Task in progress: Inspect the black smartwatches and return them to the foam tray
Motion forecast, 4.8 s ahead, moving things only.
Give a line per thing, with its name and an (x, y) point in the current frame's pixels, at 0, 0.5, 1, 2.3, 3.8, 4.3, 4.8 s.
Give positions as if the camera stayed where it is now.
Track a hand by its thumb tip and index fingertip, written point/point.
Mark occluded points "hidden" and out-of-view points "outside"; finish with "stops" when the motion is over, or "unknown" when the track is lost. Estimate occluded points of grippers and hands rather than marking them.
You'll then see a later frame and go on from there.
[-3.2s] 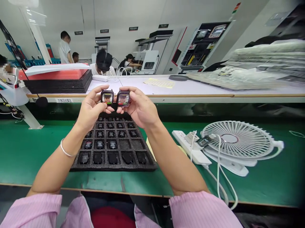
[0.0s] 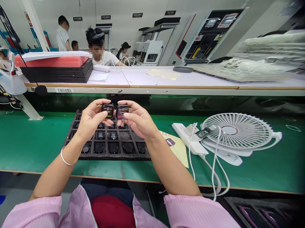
black smartwatch: (108, 111) hidden hidden (128, 133) (119, 131) hidden hidden
black smartwatch: (122, 112) hidden hidden (139, 134) (130, 121) stops
black smartwatch: (86, 148) (86, 148) (86, 148) (86, 148) (85, 136) (101, 125) (101, 122)
black smartwatch: (99, 148) (99, 148) (99, 148) (99, 148) (95, 138) (107, 122) (110, 119)

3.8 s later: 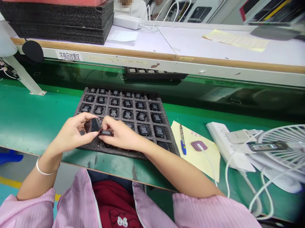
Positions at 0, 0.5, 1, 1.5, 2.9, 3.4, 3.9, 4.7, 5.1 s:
black smartwatch: (92, 126) (115, 113) (117, 108) (130, 92) (122, 87) (124, 91) stops
black smartwatch: (106, 133) (126, 115) (132, 114) (150, 101) (152, 97) (154, 101) (155, 101) (156, 92) (154, 94)
left hand: (98, 132)/(96, 119) (120, 117)/(118, 109) (123, 113)/(120, 104) (141, 97)/(139, 82) (133, 91)/(129, 80) (132, 96)/(131, 84) (136, 95)/(133, 83) (134, 94)/(133, 83) (137, 94)/(134, 82)
right hand: (100, 135)/(101, 130) (127, 118)/(122, 108) (138, 116)/(129, 106) (168, 93)/(145, 85) (170, 87)/(145, 82) (172, 89)/(143, 86) (176, 87)/(143, 86) (174, 78)/(151, 77) (171, 84)/(151, 76)

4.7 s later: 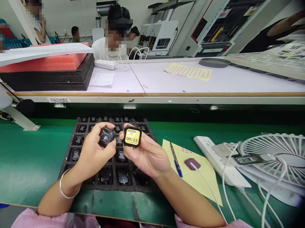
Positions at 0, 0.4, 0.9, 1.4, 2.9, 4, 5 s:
black smartwatch: (107, 136) (107, 135) (112, 124) (112, 122) (112, 126) (114, 130) (112, 129)
black smartwatch: (132, 137) (131, 140) (130, 127) (128, 123) (128, 126) (131, 128) (130, 129)
left hand: (115, 139)/(113, 127) (117, 139)/(114, 127) (111, 121)/(110, 112) (111, 123)/(110, 110) (116, 127)/(111, 115) (115, 131)/(113, 120) (116, 131)/(112, 121)
right hand: (138, 135)/(125, 125) (137, 140)/(124, 127) (140, 120)/(129, 117) (128, 125)/(125, 112) (126, 130)/(124, 116) (126, 128)/(126, 119) (126, 132)/(125, 119)

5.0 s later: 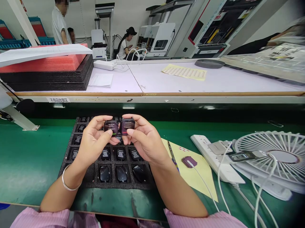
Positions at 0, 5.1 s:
black smartwatch: (128, 127) (148, 124)
left hand: (115, 129)/(111, 119) (122, 139)/(115, 117)
right hand: (124, 130)/(123, 117) (142, 128)/(132, 110)

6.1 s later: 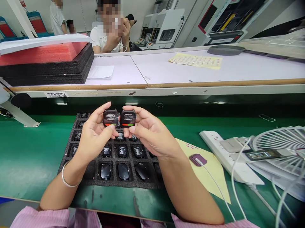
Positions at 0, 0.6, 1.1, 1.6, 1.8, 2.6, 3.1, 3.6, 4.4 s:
black smartwatch: (111, 118) (113, 119) (115, 121) (114, 122) (114, 121) (111, 105) (102, 112) (106, 119) (110, 119)
black smartwatch: (128, 118) (129, 119) (130, 121) (130, 122) (130, 121) (135, 106) (128, 111) (128, 120) (128, 120)
left hand: (118, 124)/(111, 103) (113, 125)/(112, 106) (116, 124)/(113, 108) (113, 124)/(114, 111) (113, 123)/(114, 110) (113, 117)/(110, 85) (115, 125)/(103, 95) (118, 129)/(107, 105) (116, 124)/(111, 107)
right hand: (125, 128)/(122, 110) (128, 129)/(123, 109) (125, 126)/(123, 113) (125, 129)/(123, 113) (126, 129)/(123, 113) (142, 95)/(133, 91) (123, 127)/(122, 96) (124, 133)/(124, 105) (125, 126)/(124, 109)

